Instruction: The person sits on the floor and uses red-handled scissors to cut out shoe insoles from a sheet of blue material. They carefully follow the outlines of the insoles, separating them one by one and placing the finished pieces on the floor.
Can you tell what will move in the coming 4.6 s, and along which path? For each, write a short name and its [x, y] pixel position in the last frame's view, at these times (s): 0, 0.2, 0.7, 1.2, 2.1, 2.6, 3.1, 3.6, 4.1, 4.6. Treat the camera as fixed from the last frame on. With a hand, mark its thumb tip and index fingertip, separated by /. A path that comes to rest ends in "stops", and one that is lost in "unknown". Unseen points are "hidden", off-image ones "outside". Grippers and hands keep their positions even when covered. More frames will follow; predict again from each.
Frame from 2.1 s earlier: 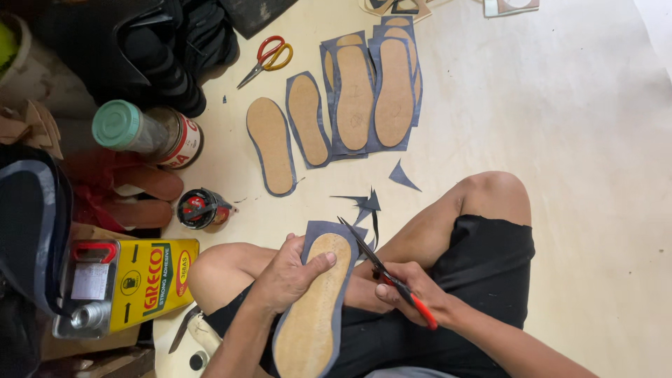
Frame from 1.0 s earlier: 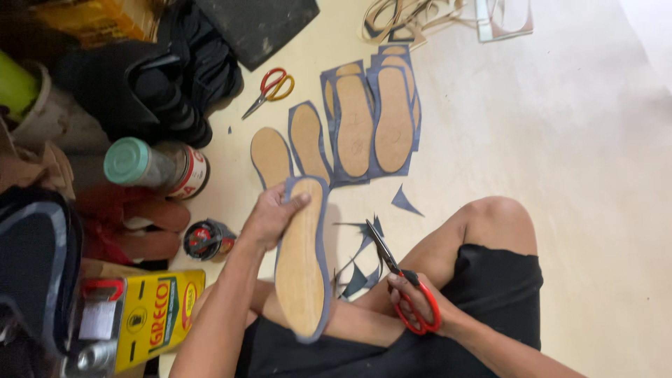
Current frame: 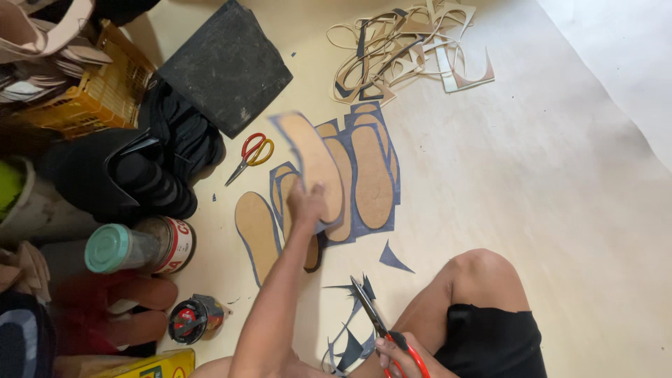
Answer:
red-handled scissors: [384, 334] [389, 332] [421, 299] [375, 375] outside outside outside outside outside outside
tan pencil-marked insole with blue backing: [313, 168] [288, 199] outside outside outside outside outside outside outside outside
left hand: [322, 188]/[318, 187] [299, 208]/[292, 196] [318, 376]/[323, 357] outside/[294, 348] outside/[297, 352] outside/[288, 350] outside/[287, 355] outside/[289, 361] outside/[292, 354] outside/[304, 375]
right hand: [371, 337]/[385, 369] [373, 340]/[387, 371] [377, 337]/[370, 305] outside outside outside outside outside outside outside

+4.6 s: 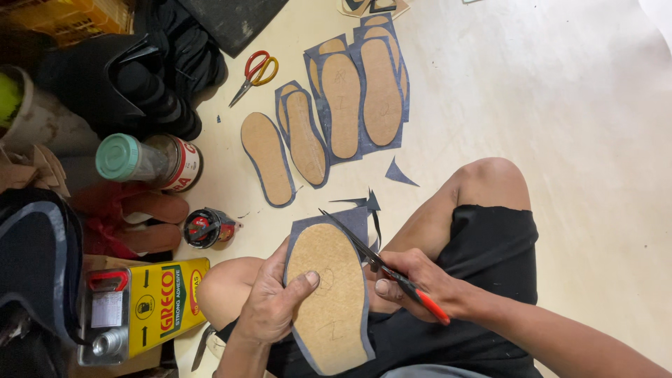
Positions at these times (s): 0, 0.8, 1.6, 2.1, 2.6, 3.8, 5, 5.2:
red-handled scissors: [386, 269] [382, 274] [377, 272] [379, 273] [383, 276] [385, 277] [371, 271] [375, 278]
tan pencil-marked insole with blue backing: [329, 294] [282, 294] [271, 278] [258, 262] [260, 254] [303, 262] [334, 306] [323, 312]
left hand: [317, 273]/[323, 237] [296, 275]/[292, 230] [318, 265]/[312, 238] [316, 270]/[286, 238] [323, 275]/[301, 239] [289, 256]/[286, 225] [321, 265]/[329, 250] [317, 270]/[326, 261]
right hand: [377, 283]/[391, 283] [363, 283]/[383, 286] [362, 283]/[378, 287] [367, 285]/[372, 288] [372, 289]/[380, 289] [366, 305]/[374, 296] [359, 295]/[374, 283] [369, 299]/[372, 292]

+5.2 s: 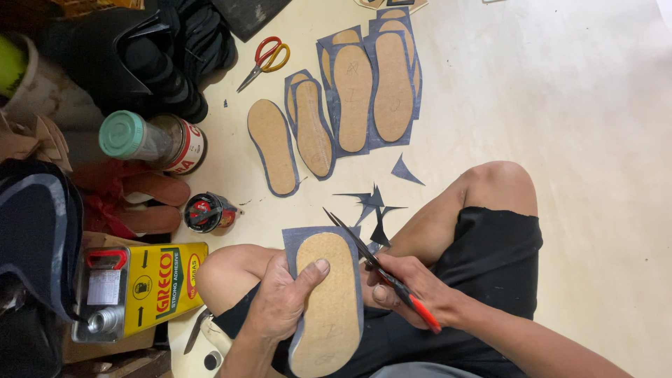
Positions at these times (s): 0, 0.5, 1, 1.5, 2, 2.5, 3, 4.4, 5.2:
red-handled scissors: [382, 272] [399, 282] [388, 274] [368, 253] [379, 260] [386, 270] [396, 264] [379, 269] [384, 269]
tan pencil-marked insole with blue backing: [327, 302] [303, 311] [208, 211] [282, 234] [275, 219] [281, 210] [288, 210] [325, 258] [331, 266]
left hand: [324, 260]/[332, 251] [320, 272]/[332, 267] [273, 244]/[241, 212] [328, 240]/[299, 213] [328, 244]/[306, 211] [327, 253]/[316, 220] [334, 266]/[331, 242] [301, 247]/[299, 220] [317, 256]/[315, 228]
right hand: [376, 291]/[376, 286] [389, 300]/[409, 301] [378, 287]/[389, 297] [352, 271]/[362, 267] [367, 271]/[380, 279] [374, 282]/[390, 285] [381, 280]/[395, 287] [366, 286]/[383, 278] [371, 280]/[392, 278]

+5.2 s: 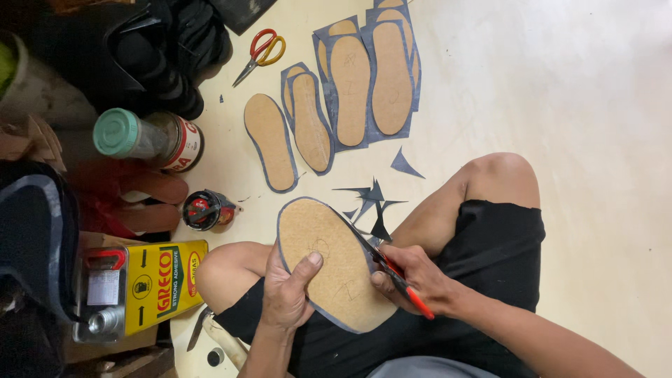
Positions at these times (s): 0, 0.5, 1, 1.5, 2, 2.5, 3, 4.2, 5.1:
red-handled scissors: [386, 267] [385, 256] [383, 255] [379, 264] [379, 275] [382, 263] [381, 262] [385, 264] [394, 255]
tan pencil-marked insole with blue backing: [332, 265] [336, 279] [335, 296] [291, 290] [282, 291] [263, 267] [265, 266] [278, 244] [284, 240]
left hand: [317, 256]/[315, 227] [329, 266]/[321, 227] [327, 280]/[326, 234] [305, 274]/[304, 227] [322, 265]/[288, 241] [325, 264]/[292, 237] [329, 267]/[300, 238] [339, 273]/[325, 245] [330, 266]/[310, 229]

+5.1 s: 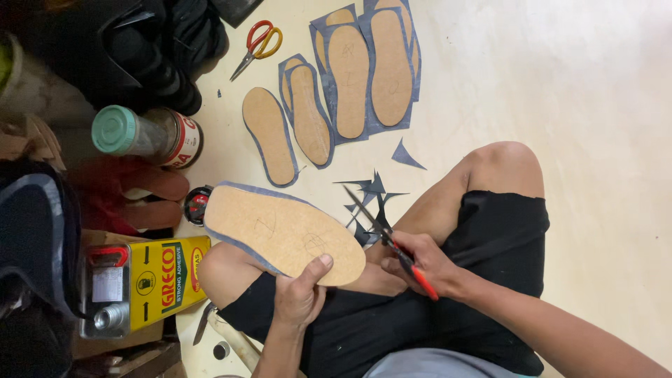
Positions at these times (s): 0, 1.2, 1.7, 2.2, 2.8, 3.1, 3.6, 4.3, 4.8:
red-handled scissors: [395, 247] [399, 208] [395, 203] [389, 208] [384, 221] [379, 262] [384, 252] [384, 257] [388, 257]
tan pencil-marked insole with blue backing: [284, 233] [201, 122] [252, 107] [279, 115] stops
tan insole with narrow blue border: [270, 136] [270, 136] [270, 136] [253, 135] [270, 178] [310, 244] [329, 256] [325, 262] [334, 276]
left hand: [331, 259]/[310, 222] [213, 160]/[199, 154] [257, 140]/[247, 132] [283, 167]/[253, 153] [292, 199]/[276, 175] [315, 238]/[289, 223] [317, 246]/[313, 210] [326, 262]/[319, 227] [325, 261]/[322, 228]
right hand: [381, 260]/[393, 265] [383, 216]/[388, 239] [378, 217]/[381, 225] [381, 216]/[376, 230] [376, 233]/[365, 235] [356, 281]/[357, 271] [370, 276]/[388, 265] [373, 275]/[395, 272] [373, 276]/[393, 265]

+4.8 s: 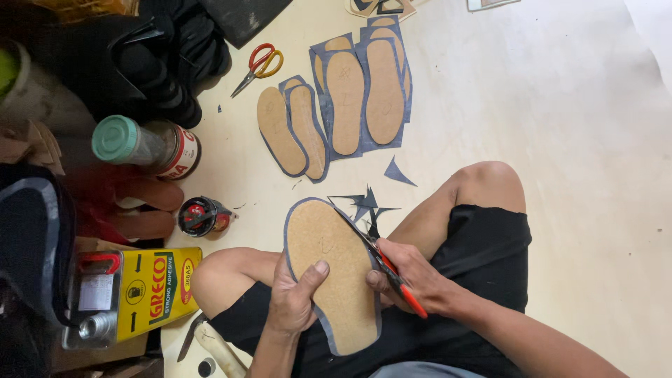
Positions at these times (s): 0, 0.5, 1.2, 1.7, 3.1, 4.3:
tan insole with narrow blue border: [332, 275] [338, 279] [325, 295] [278, 268] [254, 258] [274, 232]
left hand: [322, 264]/[319, 233] [325, 272]/[323, 237] [322, 289]/[318, 231] [327, 283]/[310, 271] [315, 282]/[283, 246] [327, 281]/[313, 249]

